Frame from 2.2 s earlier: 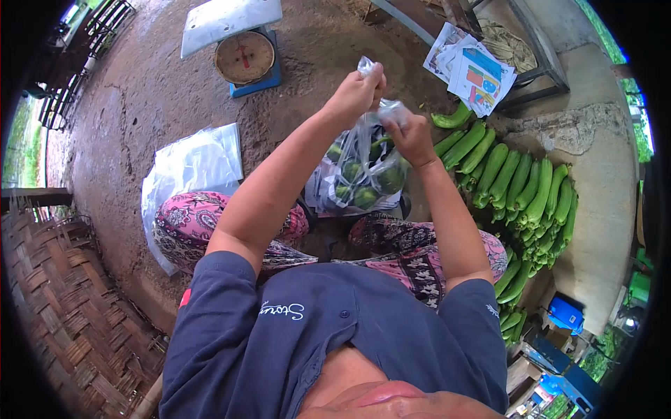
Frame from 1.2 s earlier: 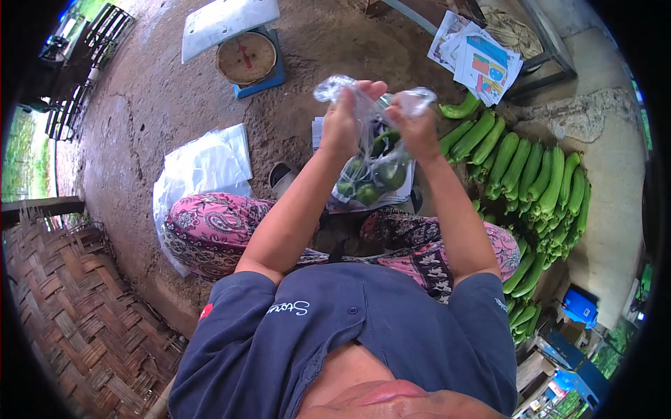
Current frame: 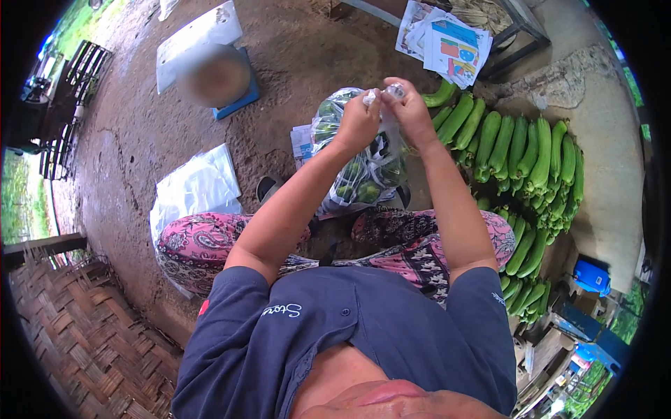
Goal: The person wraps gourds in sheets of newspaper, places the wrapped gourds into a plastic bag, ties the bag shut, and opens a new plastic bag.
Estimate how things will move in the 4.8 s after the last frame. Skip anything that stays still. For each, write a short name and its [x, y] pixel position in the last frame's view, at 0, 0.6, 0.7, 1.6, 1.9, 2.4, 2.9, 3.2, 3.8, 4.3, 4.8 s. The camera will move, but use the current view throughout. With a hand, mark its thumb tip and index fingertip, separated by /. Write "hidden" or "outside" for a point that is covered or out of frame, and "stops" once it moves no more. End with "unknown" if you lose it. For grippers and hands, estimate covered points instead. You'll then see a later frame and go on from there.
clear plastic bag of wrapped gourds: [362, 155] [358, 154] [360, 155] [385, 168] [383, 171] [374, 154] [340, 149] [326, 149] [330, 152] [334, 154] [318, 156]
left hand: [376, 91]/[379, 105] [375, 92]/[376, 105] [379, 105]/[373, 112] [390, 112]/[378, 109] [384, 119]/[369, 119] [371, 156]/[363, 157] [373, 131]/[365, 143] [342, 148]/[335, 167] unknown
right hand: [385, 92]/[383, 93] [376, 119]/[372, 101] [380, 116]/[375, 114] [380, 94]/[385, 102] [376, 94]/[382, 95] [388, 76]/[388, 82] [350, 58]/[356, 77] [324, 62]/[331, 71] unknown

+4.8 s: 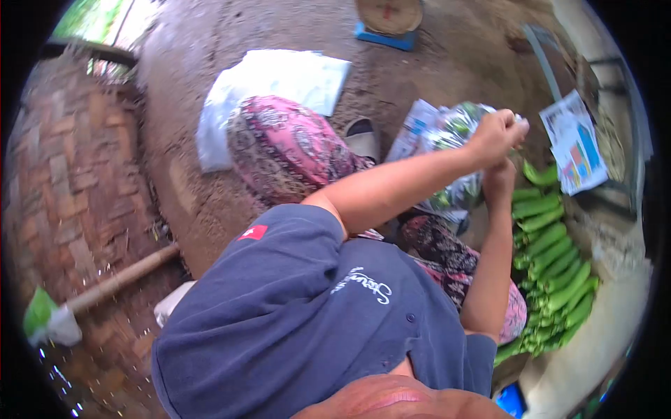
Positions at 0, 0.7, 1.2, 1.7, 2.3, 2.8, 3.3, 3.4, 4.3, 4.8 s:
clear plastic bag of wrapped gourds: [456, 152] [469, 159] [472, 171] [473, 172] [474, 170] [477, 171] [477, 172] [476, 171] [481, 190] [447, 155]
left hand: [524, 135]/[514, 134] [496, 164]/[493, 164] [495, 153]/[485, 166] [493, 172]/[495, 169] [481, 158]/[481, 149] [486, 155]/[489, 154] [482, 159]/[495, 159] [478, 163]/[493, 164] [493, 186]/[490, 156] [465, 135]/[443, 111]
right hand: [485, 153]/[484, 151] [524, 122]/[515, 121] [507, 160]/[512, 164] [510, 162]/[505, 153] [490, 157]/[488, 150] [491, 156]/[483, 144] [492, 159]/[492, 153] [495, 157]/[495, 151] [524, 144]/[519, 137] [556, 164]/[552, 158]

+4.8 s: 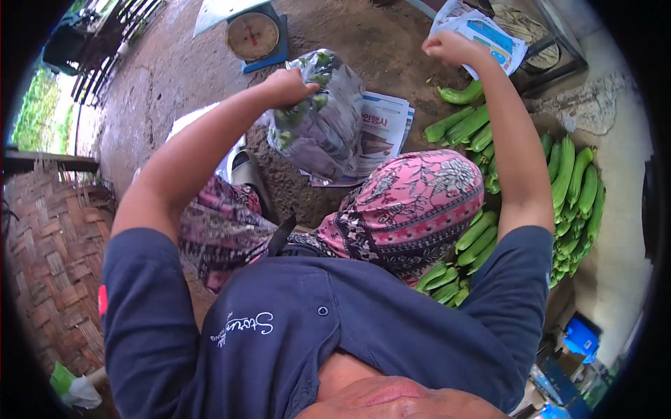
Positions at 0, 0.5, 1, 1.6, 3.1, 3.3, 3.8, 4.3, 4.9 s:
clear plastic bag of wrapped gourds: [317, 115] [304, 110] [291, 111] [206, 106] [139, 254] [143, 263] [135, 261] [130, 260] [133, 268]
left hand: [316, 88]/[293, 83] [286, 90]/[278, 89] [272, 96]/[267, 92] [187, 84]/[184, 83] [129, 267]/[124, 271] [135, 279]/[132, 284] [124, 266]/[122, 266] [129, 269]/[115, 268] [195, 193]/[178, 186]
right hand: [428, 52]/[424, 52] [410, 71]/[406, 70] [386, 107]/[383, 108] [332, 73]/[325, 68] [304, 18]/[300, 14] [311, 20]/[307, 17] [310, 36]/[305, 34] [296, 56]/[292, 53] [313, 70]/[310, 63]

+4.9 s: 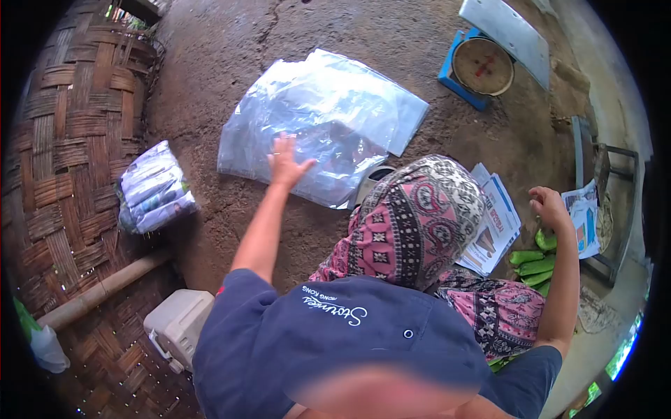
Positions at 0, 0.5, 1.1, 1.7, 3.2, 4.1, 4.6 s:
empty clear plastic bag: [315, 128] [303, 113] [328, 93] [489, 112] [536, 164] [505, 146] [523, 166]
left hand: [308, 161]/[287, 135] [349, 163]/[343, 150] [303, 102]/[301, 86] [623, 146]/[609, 142] [612, 197]/[606, 166] [585, 200]/[600, 177] [598, 192]/[592, 183]
right hand: [534, 204]/[534, 193] [545, 223]/[545, 211] [514, 247]/[512, 251] [569, 205]/[569, 189] [608, 198]/[607, 188] [596, 205]/[597, 191] [618, 220]/[602, 199]

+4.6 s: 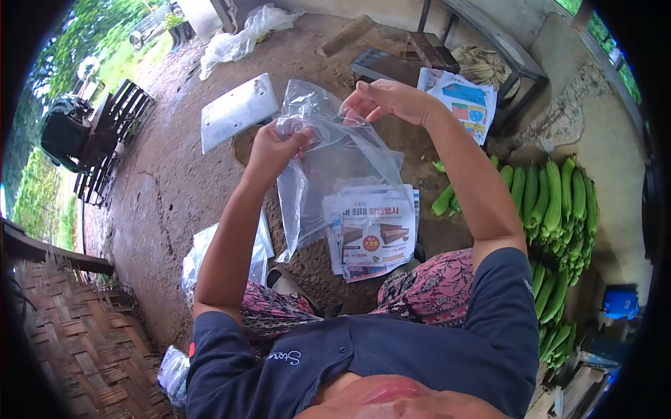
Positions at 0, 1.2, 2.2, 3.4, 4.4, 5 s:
empty clear plastic bag: [333, 168] [373, 113] [352, 136] [331, 182] stops
left hand: [310, 130]/[306, 132] [325, 189]/[328, 183] [325, 180]/[290, 115] [316, 151]/[323, 156] [296, 137]/[305, 147] [271, 174]/[273, 173]
right hand: [355, 98]/[345, 110] [429, 19]/[423, 17] [356, 86]/[364, 88] [334, 140]/[340, 131] [354, 138]/[352, 132] [401, 187]/[400, 189]

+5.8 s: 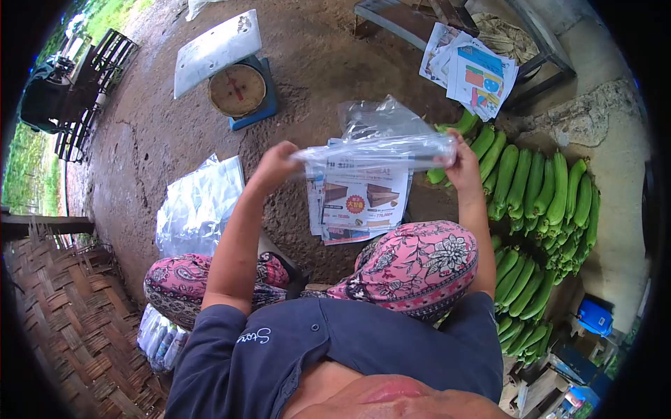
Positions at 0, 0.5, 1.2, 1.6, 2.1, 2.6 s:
empty clear plastic bag: [377, 145] [361, 148] [350, 149] [365, 155] [382, 160] [398, 163]
left hand: [301, 160]/[300, 154] [277, 135]/[288, 134] [281, 142]/[287, 136] [295, 148]/[302, 147] [307, 163]/[309, 158] [335, 173]/[349, 164]
right hand: [448, 144]/[444, 137] [443, 138]/[438, 135] [415, 150]/[415, 144] [420, 155]/[421, 149] [439, 152]/[439, 145] [443, 156]/[436, 150]

